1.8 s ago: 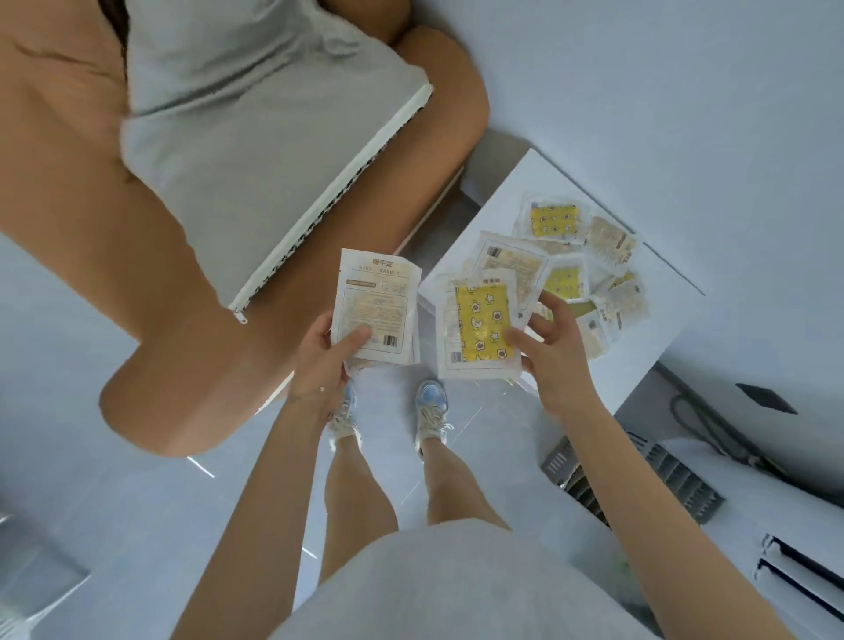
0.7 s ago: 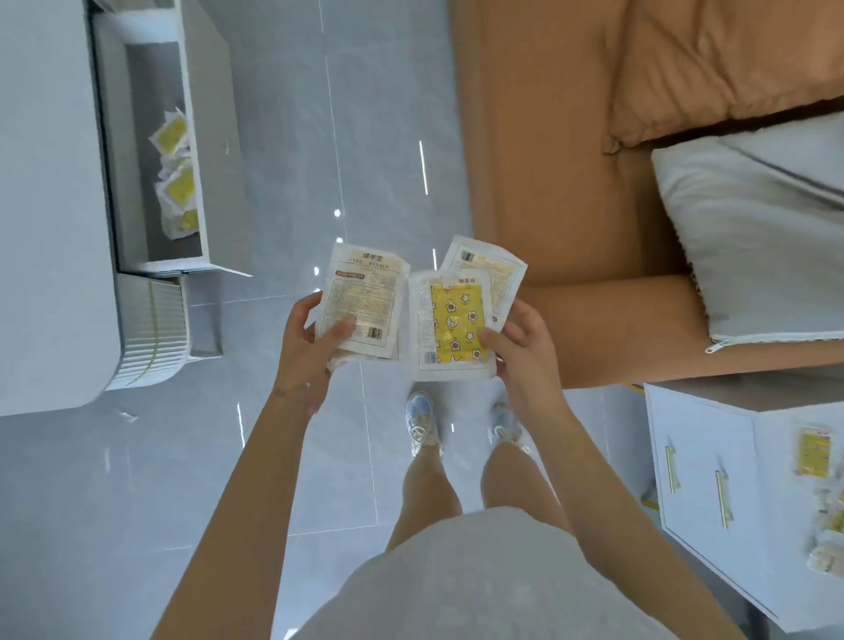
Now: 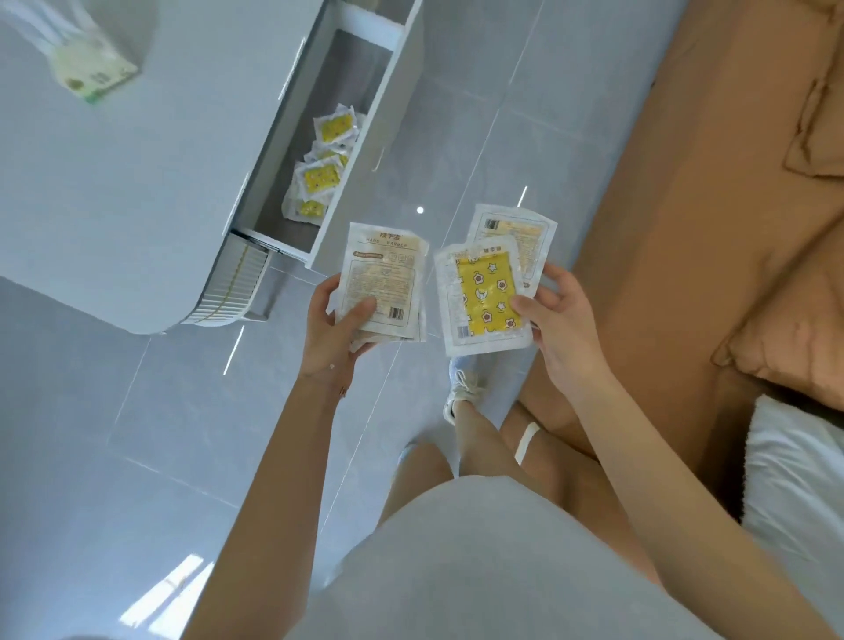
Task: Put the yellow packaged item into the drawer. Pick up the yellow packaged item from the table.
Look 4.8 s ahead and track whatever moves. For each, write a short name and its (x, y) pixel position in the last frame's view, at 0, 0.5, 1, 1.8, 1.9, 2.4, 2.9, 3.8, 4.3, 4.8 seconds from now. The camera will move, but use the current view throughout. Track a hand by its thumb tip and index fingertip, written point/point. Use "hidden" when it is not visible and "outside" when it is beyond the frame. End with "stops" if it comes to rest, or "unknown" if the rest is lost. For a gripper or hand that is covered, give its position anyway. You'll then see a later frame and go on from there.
bunch of snack packets, beige label side up: (384, 281) (323, 197) (282, 125) (293, 176) (299, 178) (295, 188) (236, 125) hidden hidden hidden
bunch of snack packets, yellow side up: (487, 293) (450, 189) (383, 96) (348, 139) (348, 144) (343, 156) (345, 155) (345, 155) hidden hidden
left hand: (374, 303)/(355, 279) (321, 216)/(300, 205) (280, 141)/(268, 142) (295, 182)/(292, 189) (299, 184)/(296, 193) (295, 194)/(287, 205) (257, 124)/(222, 146) (219, 409)/(194, 472) outside outside
right hand: (511, 302)/(525, 266) (460, 160)/(466, 123) (371, 36)/(369, 8) (331, 103)/(326, 94) (331, 110)/(326, 104) (331, 126)/(331, 126) (268, 69)/(245, 46) (187, 344)/(125, 354) outside outside

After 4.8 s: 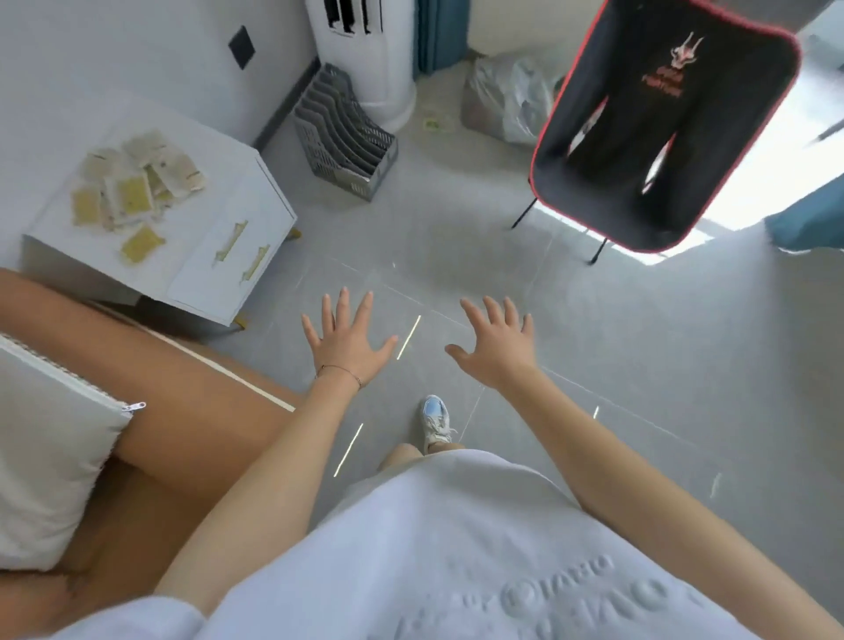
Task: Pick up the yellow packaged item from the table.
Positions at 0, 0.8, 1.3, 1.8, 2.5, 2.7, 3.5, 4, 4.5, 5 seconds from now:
bunch of snack packets, yellow side up: (86, 205) (86, 205) (86, 205) (86, 205) (86, 205) (86, 205) (94, 204) (92, 201) (85, 214) (129, 200)
left hand: (393, 334)/(366, 291) (183, 204)/(136, 186) (98, 178)/(53, 176) (93, 167)/(56, 176) (101, 212)/(71, 218) (95, 206)/(69, 209) (89, 212)/(79, 218) (84, 216)/(86, 215) (75, 225)/(76, 219) (121, 201)/(114, 211)
right hand: (449, 341)/(466, 295) (237, 170)/(241, 131) (150, 123)/(143, 89) (123, 111)/(118, 89) (138, 156)/(155, 133) (134, 158)/(148, 139) (142, 152)/(157, 132) (151, 148)/(163, 128) (141, 148)/(146, 136) (145, 137)/(145, 125)

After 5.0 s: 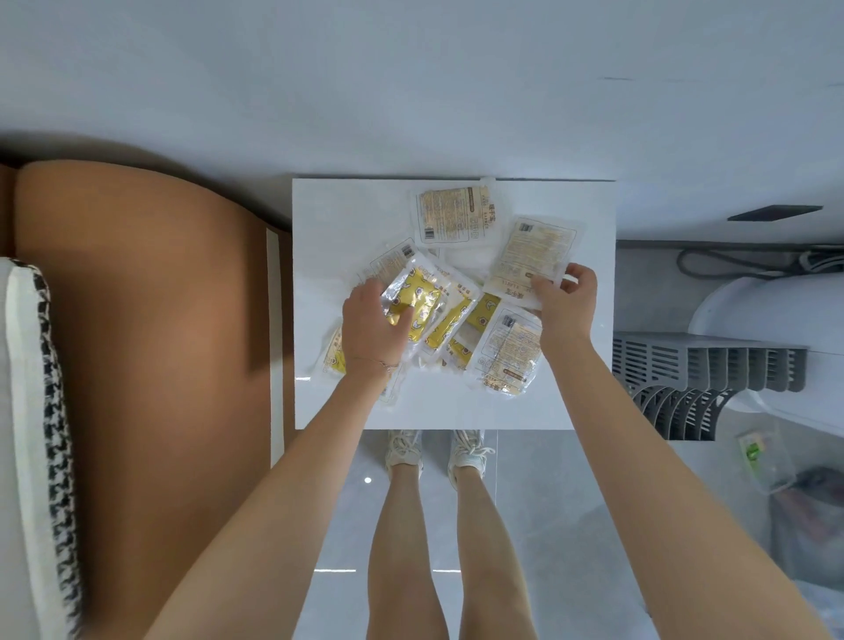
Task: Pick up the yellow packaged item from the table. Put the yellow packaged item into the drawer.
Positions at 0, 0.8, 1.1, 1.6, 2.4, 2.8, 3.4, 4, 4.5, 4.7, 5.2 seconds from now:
bunch of snack packets, yellow side up: (417, 301) (438, 308) (439, 312) (424, 324) (244, 531) outside outside outside outside outside outside
bunch of snack packets, beige label side up: (531, 259) (531, 325) (523, 327) (519, 336) (399, 470) outside outside outside outside outside outside
left hand: (407, 304)/(386, 301) (434, 323)/(409, 302) (435, 325)/(408, 307) (427, 335)/(415, 314) (253, 560)/(228, 519) outside outside outside outside outside outside
right hand: (535, 279)/(558, 267) (539, 349)/(557, 324) (530, 350)/(548, 325) (529, 362)/(525, 335) (423, 515)/(419, 453) outside/(241, 639) outside outside outside outside outside

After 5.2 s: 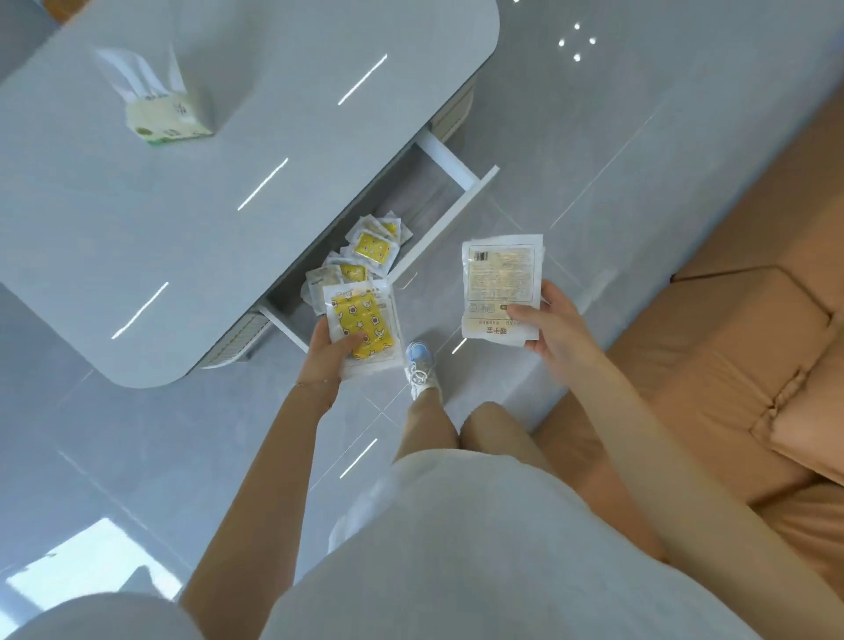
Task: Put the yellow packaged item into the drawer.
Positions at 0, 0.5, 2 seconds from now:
bunch of snack packets, yellow side up: (363, 325) (351, 251) (345, 249)
bunch of snack packets, beige label side up: (501, 289) (437, 192) (382, 216)
left hand: (365, 336)/(352, 311) (353, 264)/(342, 255) (357, 262)/(327, 253)
right hand: (505, 312)/(510, 284) (447, 206)/(444, 191) (389, 241)/(369, 210)

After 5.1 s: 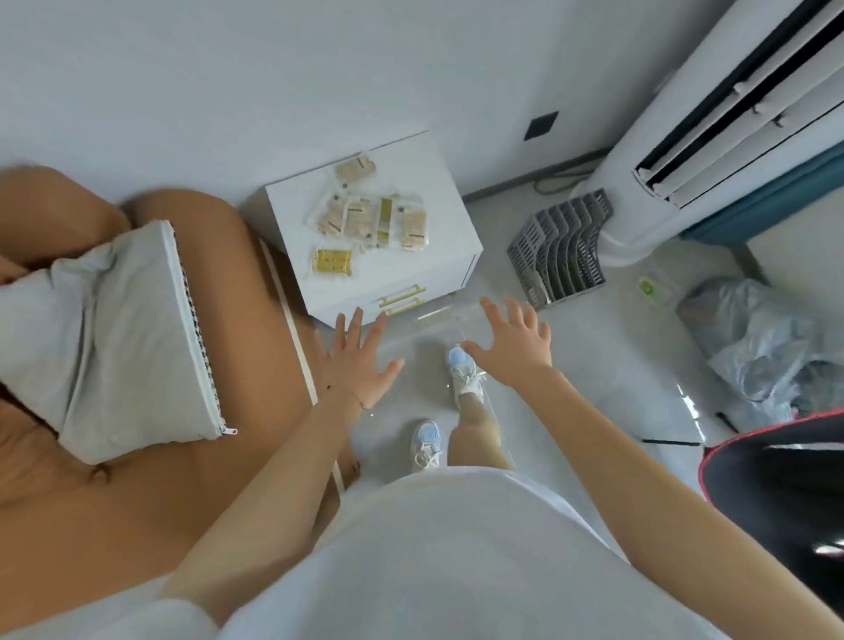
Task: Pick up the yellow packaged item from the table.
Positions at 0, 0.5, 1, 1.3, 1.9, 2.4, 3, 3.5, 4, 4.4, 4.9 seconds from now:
bunch of snack packets, yellow side up: (332, 261) (332, 261) (332, 261) (332, 261) (343, 261) (346, 233) (364, 225) (360, 220) (349, 234) (351, 261) (317, 275)
bunch of snack packets, beige label side up: (413, 227) (413, 227) (413, 227) (411, 223) (422, 224) (424, 220) (408, 222) (402, 217) (395, 218) (403, 225) (362, 217)
left hand: (399, 354)/(380, 310) (378, 257)/(347, 233) (348, 247)/(329, 226) (337, 268)/(326, 241) (342, 266)/(324, 241) (345, 231)/(342, 241) (361, 229)/(351, 234) (358, 224)/(345, 222) (348, 234)/(343, 236) (351, 259)/(345, 260) (316, 277)/(306, 280)
right hand: (465, 340)/(487, 295) (446, 241)/(447, 197) (409, 228)/(421, 196) (401, 230)/(419, 198) (409, 223)/(433, 208) (418, 217)/(430, 209) (405, 215)/(411, 207) (400, 207)/(402, 198) (390, 212)/(397, 202) (401, 222)/(397, 214) (357, 214)/(358, 206)

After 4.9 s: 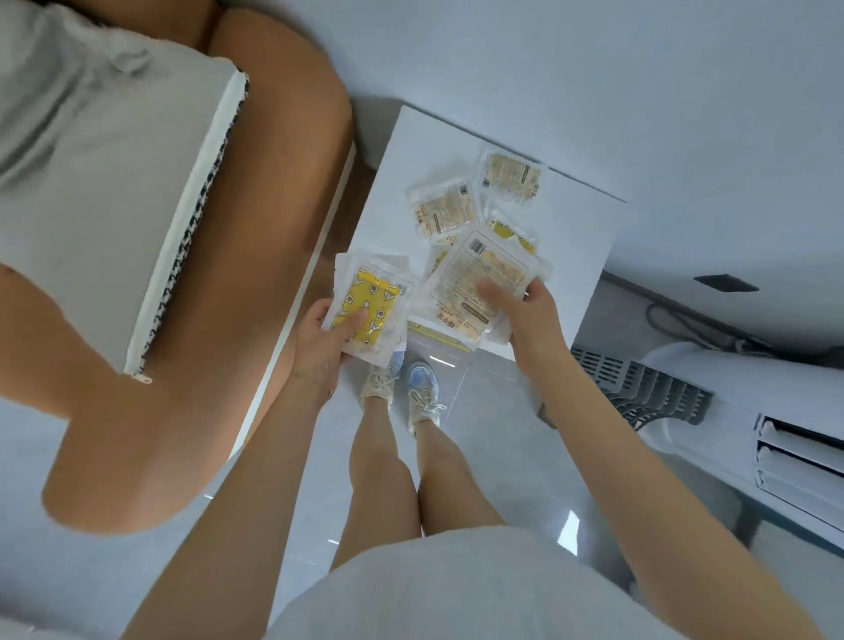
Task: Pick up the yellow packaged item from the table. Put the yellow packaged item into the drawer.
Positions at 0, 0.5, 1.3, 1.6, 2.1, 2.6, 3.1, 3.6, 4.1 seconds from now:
bunch of snack packets, yellow side up: (369, 306) (132, 432) outside outside outside outside outside outside outside
bunch of snack packets, beige label side up: (477, 284) (264, 346) outside outside outside outside outside outside outside
left hand: (367, 311)/(352, 303) (153, 427)/(126, 436) outside outside outside outside outside outside outside
right hand: (476, 288)/(485, 272) (255, 358)/(272, 326) outside outside outside outside outside outside outside

